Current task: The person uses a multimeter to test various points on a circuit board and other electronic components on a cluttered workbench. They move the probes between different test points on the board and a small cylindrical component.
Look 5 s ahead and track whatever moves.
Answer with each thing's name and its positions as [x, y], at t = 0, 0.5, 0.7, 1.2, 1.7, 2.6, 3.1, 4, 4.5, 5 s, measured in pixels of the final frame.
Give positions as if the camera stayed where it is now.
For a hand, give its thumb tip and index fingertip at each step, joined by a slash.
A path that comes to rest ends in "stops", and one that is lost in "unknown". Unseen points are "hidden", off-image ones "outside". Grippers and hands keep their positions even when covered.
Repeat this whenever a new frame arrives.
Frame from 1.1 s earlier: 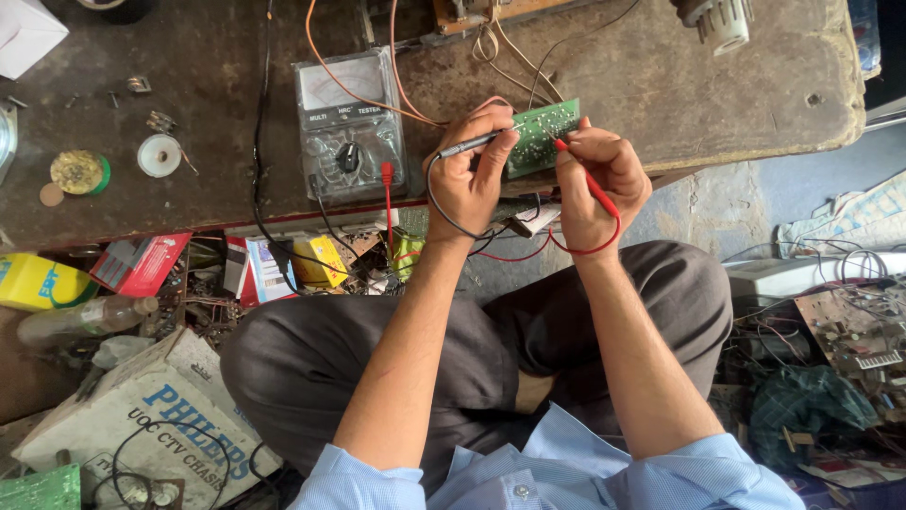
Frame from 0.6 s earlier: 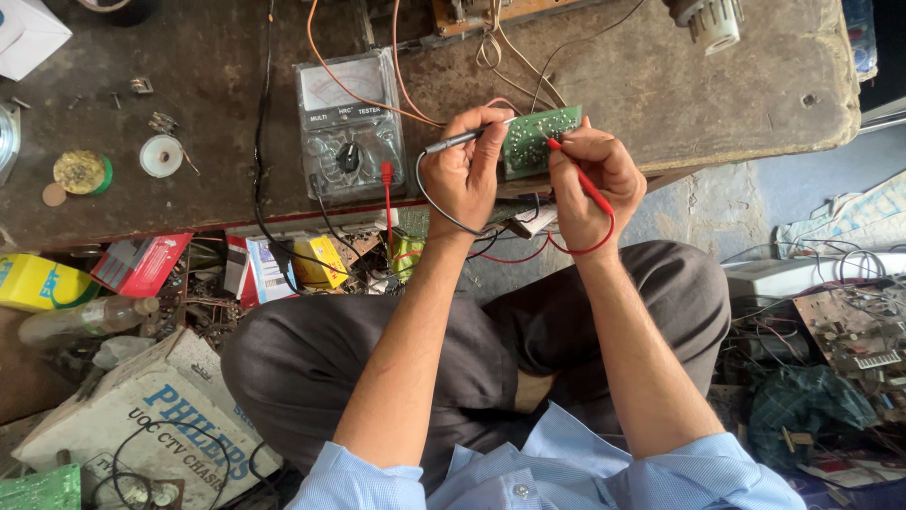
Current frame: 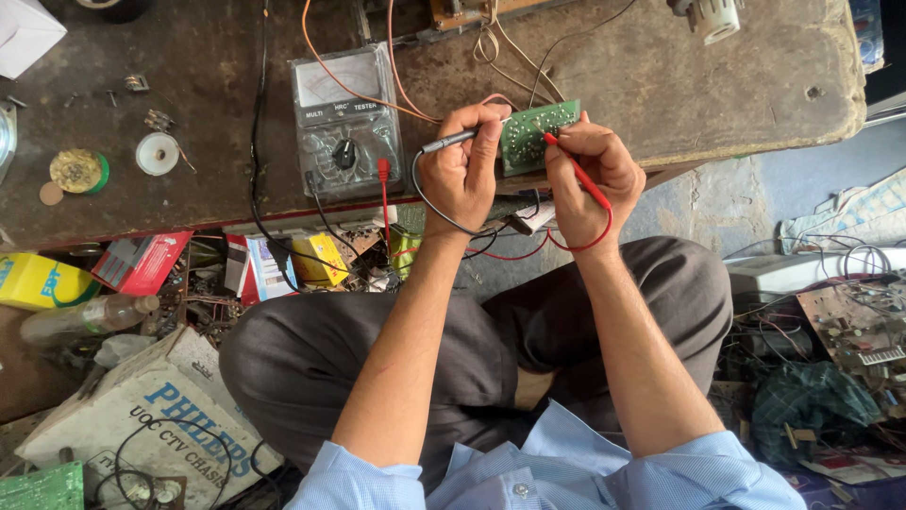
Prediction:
red multimeter probe: [576, 169] [573, 164] [575, 164] [578, 162] [571, 181] [564, 174] [571, 179] [562, 191] stops
left hand: [493, 120]/[496, 111] [497, 120]/[501, 112] [498, 119]/[502, 113] [502, 118]/[506, 112] [515, 121]/[513, 117] [514, 117]/[512, 117] [515, 122]/[511, 119] [498, 127]/[504, 119] stops
right hand: [556, 146]/[565, 145] [552, 146]/[559, 142] [552, 144]/[558, 141] [556, 141]/[562, 138] [552, 163]/[562, 163] [540, 157]/[549, 147] [549, 164]/[559, 160] [542, 169]/[550, 167] [548, 176]/[555, 177] [542, 175]/[549, 173]

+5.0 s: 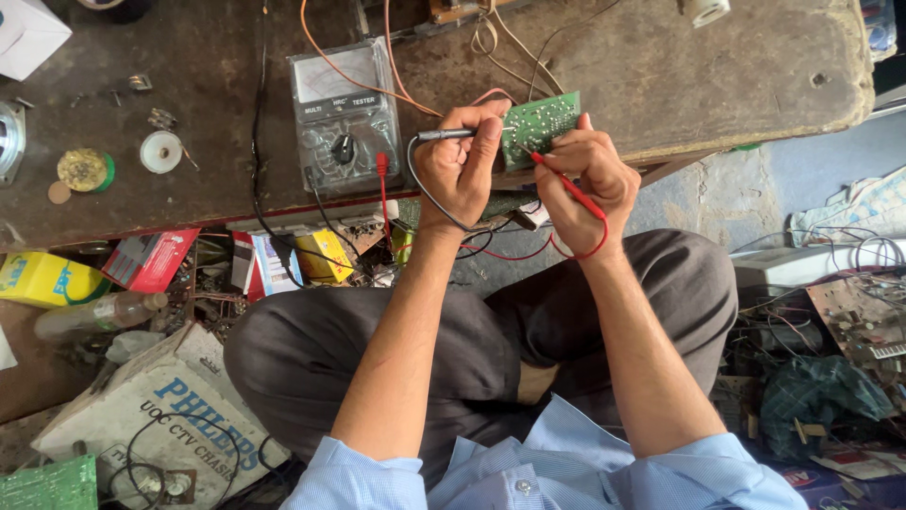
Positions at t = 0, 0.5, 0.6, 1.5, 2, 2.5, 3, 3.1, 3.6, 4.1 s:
small green circuit board with wires: [541, 130] [542, 130] [541, 130] [542, 128] [543, 129] [546, 129] [583, 140] [590, 139] [582, 145] [569, 161]
black multimeter probe: [452, 133] [454, 134] [453, 133] [463, 136] [445, 130] [449, 134] [490, 158] [498, 168] [507, 241] [503, 262]
red multimeter probe: [566, 183] [567, 190] [566, 190] [572, 206] [566, 202] [578, 195] [602, 185] [604, 188] [623, 209] [612, 220]
left hand: [494, 117]/[497, 111] [496, 119]/[499, 110] [496, 118]/[499, 109] [503, 124]/[502, 122] [491, 113]/[495, 111] [491, 117]/[494, 111] [540, 152]/[546, 143] [552, 161]/[557, 150] [563, 230]/[557, 219] [557, 251]/[549, 240]
right hand: [543, 165]/[550, 163] [545, 175]/[548, 176] [541, 175]/[547, 175] [552, 183]/[559, 187] [544, 182]/[550, 184] [550, 173]/[554, 156] [544, 181]/[595, 149] [558, 183]/[597, 156] [607, 186]/[614, 160] [594, 197]/[599, 169]

